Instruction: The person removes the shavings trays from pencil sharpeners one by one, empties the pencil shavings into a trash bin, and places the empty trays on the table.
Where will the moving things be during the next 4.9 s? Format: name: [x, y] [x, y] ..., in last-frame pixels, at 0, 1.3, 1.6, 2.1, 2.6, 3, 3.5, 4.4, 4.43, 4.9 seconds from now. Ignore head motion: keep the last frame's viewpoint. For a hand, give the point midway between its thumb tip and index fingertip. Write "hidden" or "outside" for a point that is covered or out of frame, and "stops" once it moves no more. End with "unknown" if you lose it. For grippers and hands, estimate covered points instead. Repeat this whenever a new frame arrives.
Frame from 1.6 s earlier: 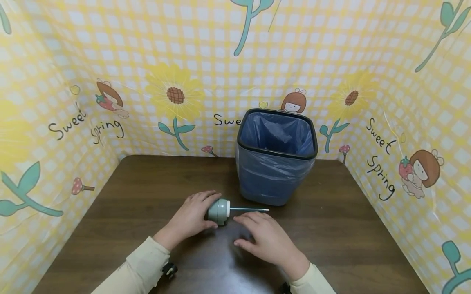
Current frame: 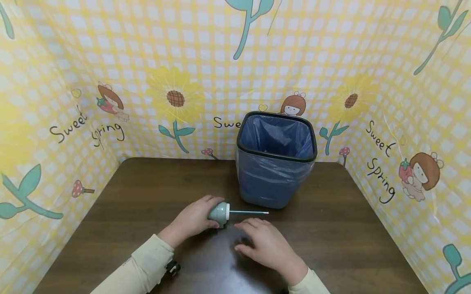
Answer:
right hand: [227, 235] [227, 235] [228, 235] [228, 235] [228, 234] [230, 232] [229, 230] [223, 222] stops

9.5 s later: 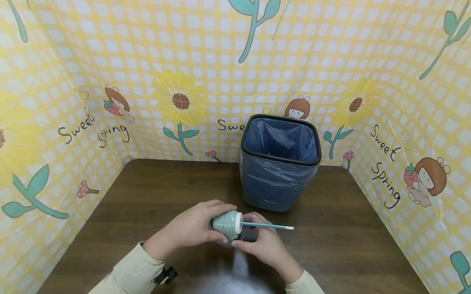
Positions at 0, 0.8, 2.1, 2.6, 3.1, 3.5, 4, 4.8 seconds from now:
green pencil sharpener with pencil: [227, 224] [223, 219] [219, 216] [220, 218] [218, 215] [219, 216] [219, 214] [216, 212]
clear shavings tray: hidden [238, 228] [237, 227] [238, 229] [238, 229] [238, 233] [237, 236] [235, 238]
left hand: [225, 222] [222, 218] [217, 215] [218, 217] [217, 215] [217, 215] [218, 213] [214, 211]
right hand: [228, 229] [231, 226] [233, 226] [233, 228] [236, 229] [235, 231] [234, 235] [233, 237]

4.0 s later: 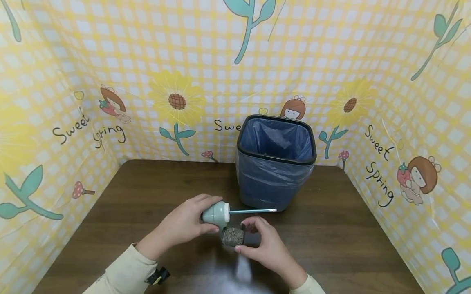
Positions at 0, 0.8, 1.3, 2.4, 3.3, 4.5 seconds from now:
green pencil sharpener with pencil: [216, 214] [212, 212] [212, 213] [212, 220] [212, 225] [212, 227]
left hand: [214, 213] [211, 211] [211, 212] [210, 219] [208, 223] [208, 225]

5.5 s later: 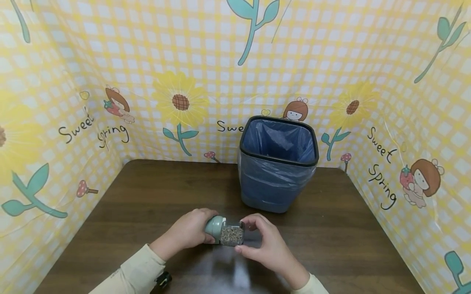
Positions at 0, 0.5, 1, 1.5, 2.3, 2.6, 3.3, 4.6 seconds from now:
clear shavings tray: [232, 234] [234, 233] [239, 226] [243, 219] [243, 212] [244, 208] [248, 202] [251, 193]
right hand: [231, 234] [232, 232] [238, 226] [242, 220] [241, 212] [243, 208] [246, 203] [251, 193]

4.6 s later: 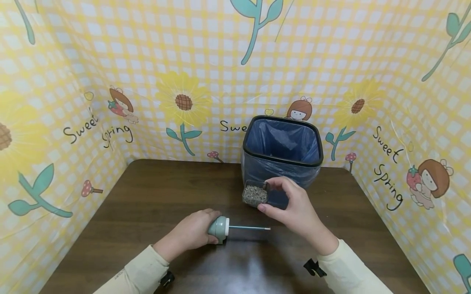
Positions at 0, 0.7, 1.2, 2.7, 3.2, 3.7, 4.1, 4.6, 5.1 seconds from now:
clear shavings tray: [255, 194] [257, 188] [258, 185] [260, 170] [261, 165] [264, 159] [266, 155] [272, 150] [275, 146]
right hand: [254, 194] [256, 189] [257, 185] [260, 173] [262, 168] [264, 162] [266, 157] [271, 152] [274, 146]

